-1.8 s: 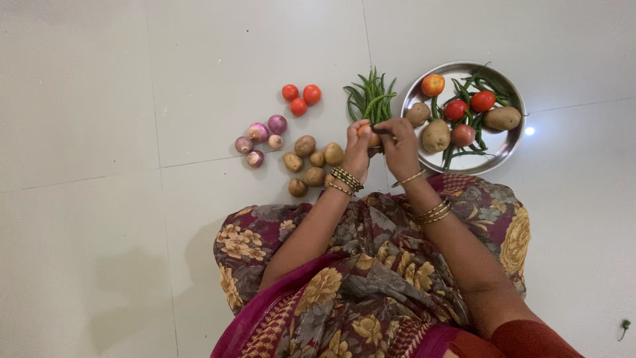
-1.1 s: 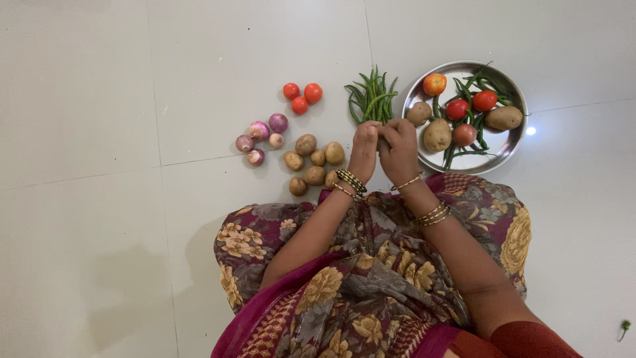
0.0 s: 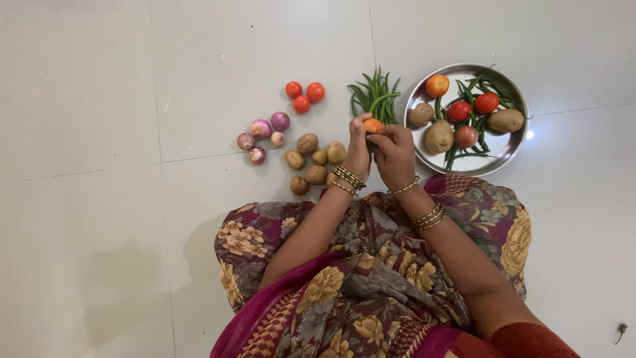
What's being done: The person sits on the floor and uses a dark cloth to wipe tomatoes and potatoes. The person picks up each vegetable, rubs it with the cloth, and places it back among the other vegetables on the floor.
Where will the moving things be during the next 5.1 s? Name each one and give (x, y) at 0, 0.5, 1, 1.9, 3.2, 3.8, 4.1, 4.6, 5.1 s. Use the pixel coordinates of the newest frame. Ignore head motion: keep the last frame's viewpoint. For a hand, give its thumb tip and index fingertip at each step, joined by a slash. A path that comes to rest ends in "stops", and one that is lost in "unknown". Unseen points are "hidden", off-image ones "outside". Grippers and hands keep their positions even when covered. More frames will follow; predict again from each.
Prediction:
orange tomato: (372, 128) (378, 135) (371, 133) (382, 138) (382, 140) (375, 129) (381, 141) (374, 137) (372, 131)
small dark cloth: (373, 142) (390, 126) (382, 140) (396, 138) (389, 138) (374, 141) (390, 143) (387, 142) (383, 144)
left hand: (354, 121)/(370, 115) (376, 127)/(378, 121) (364, 124)/(369, 117) (376, 133)/(379, 125) (377, 129)/(382, 123) (358, 122)/(375, 121) (373, 130)/(384, 125) (368, 127)/(371, 122) (358, 125)/(367, 119)
right hand: (375, 144)/(372, 137) (393, 125)/(393, 121) (384, 134)/(384, 126) (395, 129)/(393, 123) (393, 132)/(389, 126) (377, 145)/(372, 138) (394, 131)/(391, 125) (390, 133)/(388, 125) (389, 138)/(389, 132)

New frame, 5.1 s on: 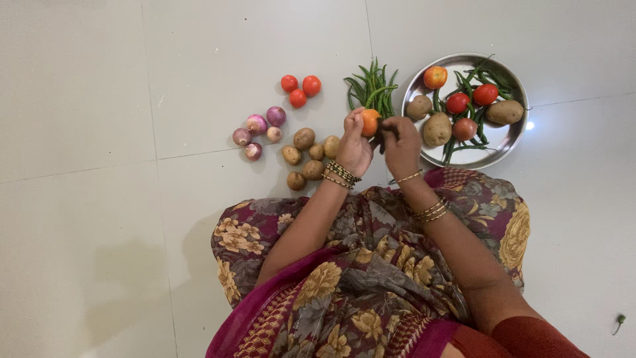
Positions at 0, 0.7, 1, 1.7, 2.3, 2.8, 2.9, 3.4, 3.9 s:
orange tomato: (369, 123) (372, 123) (366, 117) (377, 127) (376, 131) (314, 89) (303, 74) (290, 52) (294, 58)
small dark cloth: (380, 136) (384, 132) (369, 131) (388, 121) (389, 133) (383, 136) (384, 137) (371, 144) (368, 139)
left hand: (355, 117)/(363, 111) (363, 116)/(369, 109) (353, 111)/(359, 104) (373, 120)/(370, 113) (380, 123)/(380, 118) (325, 93)/(311, 72) (315, 80)/(299, 62) (302, 57)/(284, 46) (301, 60)/(285, 55)
right hand: (386, 130)/(386, 124) (391, 125)/(389, 118) (375, 138)/(370, 130) (393, 123)/(388, 117) (390, 119)/(386, 114) (386, 123)/(382, 116) (385, 123)/(380, 117) (372, 133)/(365, 128) (369, 130)/(362, 125)

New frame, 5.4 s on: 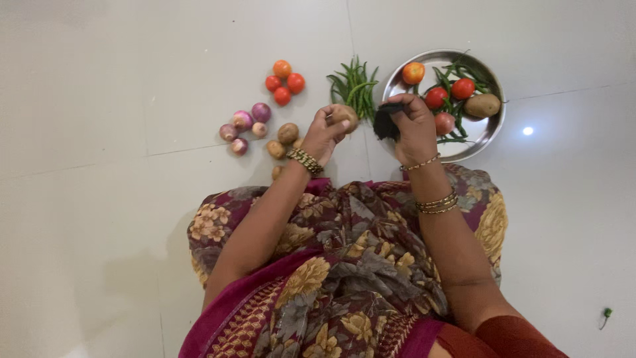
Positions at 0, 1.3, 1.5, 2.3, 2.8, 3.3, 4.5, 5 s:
small dark cloth: (387, 121) (373, 104) (370, 105) (352, 121) (352, 123) (360, 117) (254, 204) (308, 152)
brown potato: (343, 118) (370, 122) (368, 121) (354, 109) (349, 107) (357, 124) hidden hidden
left hand: (345, 121)/(338, 105) (366, 112)/(373, 103) (364, 113)/(370, 102) (344, 102)/(353, 94) (334, 101)/(345, 93) (345, 106)/(356, 99) (356, 173)/(355, 174) (367, 160)/(363, 162)
right hand: (391, 108)/(393, 100) (381, 104)/(378, 99) (380, 107)/(378, 102) (351, 125)/(355, 117) (352, 126)/(357, 118) (365, 121)/(364, 113) (244, 190)/(214, 146) (304, 145)/(287, 96)

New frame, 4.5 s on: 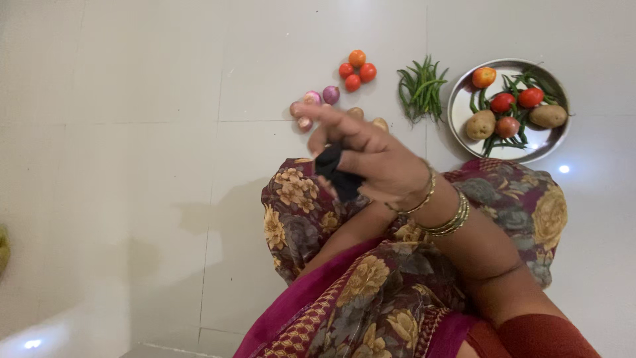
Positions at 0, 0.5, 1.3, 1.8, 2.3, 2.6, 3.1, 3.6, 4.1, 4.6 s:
small dark cloth: (339, 172) (384, 129) hidden hidden hidden (397, 169) (422, 109) (413, 110) (438, 93) (425, 106)
brown potato: hidden hidden (438, 84) (302, 30) (133, 45) (358, 74) (416, 118) (412, 102) (431, 114) (419, 117)
left hand: (401, 162)/(398, 164) (414, 150)/(407, 152) (423, 74)/(428, 65) (270, 44)/(298, 3) (114, 79)/(118, 30) (338, 67)/(349, 59) (412, 102)/(419, 95) (399, 92)/(409, 88) (431, 101)/(436, 99) (414, 93)/(416, 89)
right hand: (332, 156)/(305, 110) (384, 120)/(370, 70) (399, 187)/(395, 182) (376, 195)/(374, 193) (381, 187)/(372, 187) (405, 170)/(387, 163) (424, 109)/(424, 97) (412, 113)/(415, 101) (440, 98)/(447, 97) (425, 108)/(431, 105)

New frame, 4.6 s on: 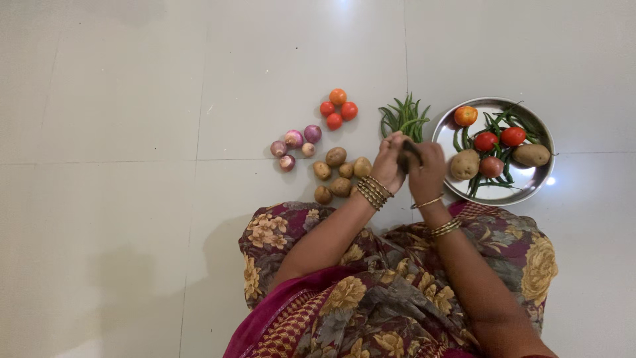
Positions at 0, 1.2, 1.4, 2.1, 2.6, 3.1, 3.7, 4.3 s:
small dark cloth: (408, 151) (445, 146) (404, 154) (407, 153) (425, 145) (399, 164) (425, 144) (398, 164)
brown potato: (403, 159) (412, 158) (403, 159) (402, 147) (410, 154) (394, 148) (413, 157) (395, 143)
left hand: (399, 137)/(401, 133) (411, 148)/(413, 142) (394, 139)/(399, 134) (397, 141)/(401, 134) (410, 148)/(410, 139) (390, 139)/(393, 133) (421, 155)/(415, 140) (389, 137)/(389, 130)
right hand: (409, 153)/(414, 150) (448, 142)/(454, 131) (413, 158)/(410, 150) (415, 155)/(416, 150) (426, 146)/(429, 140) (398, 169)/(395, 160) (428, 145)/(424, 142) (398, 166)/(397, 158)

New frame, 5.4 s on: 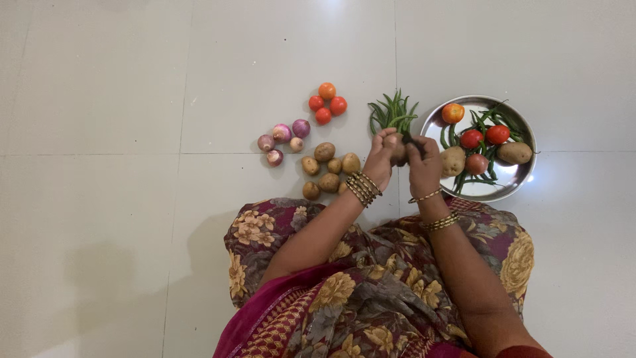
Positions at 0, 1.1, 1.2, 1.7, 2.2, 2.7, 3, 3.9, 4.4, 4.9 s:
small dark cloth: (408, 143) (403, 158) (403, 158) (462, 122) (406, 163) (428, 147) (430, 137) (418, 160) (401, 155) (402, 153)
left hand: (393, 138)/(394, 130) (390, 141)/(385, 132) (390, 141)/(386, 133) (398, 148)/(388, 138) (393, 144)/(389, 135) (397, 148)/(390, 141) (403, 153)/(394, 145) (394, 146)/(391, 140) stops
right hand: (410, 145)/(412, 140) (403, 152)/(405, 148) (404, 151)/(404, 146) (471, 117)/(471, 109) (407, 158)/(411, 153) (433, 144)/(430, 138) (440, 127)/(436, 126) (418, 158)/(418, 151) (403, 157)/(404, 150) (406, 158)/(405, 149)

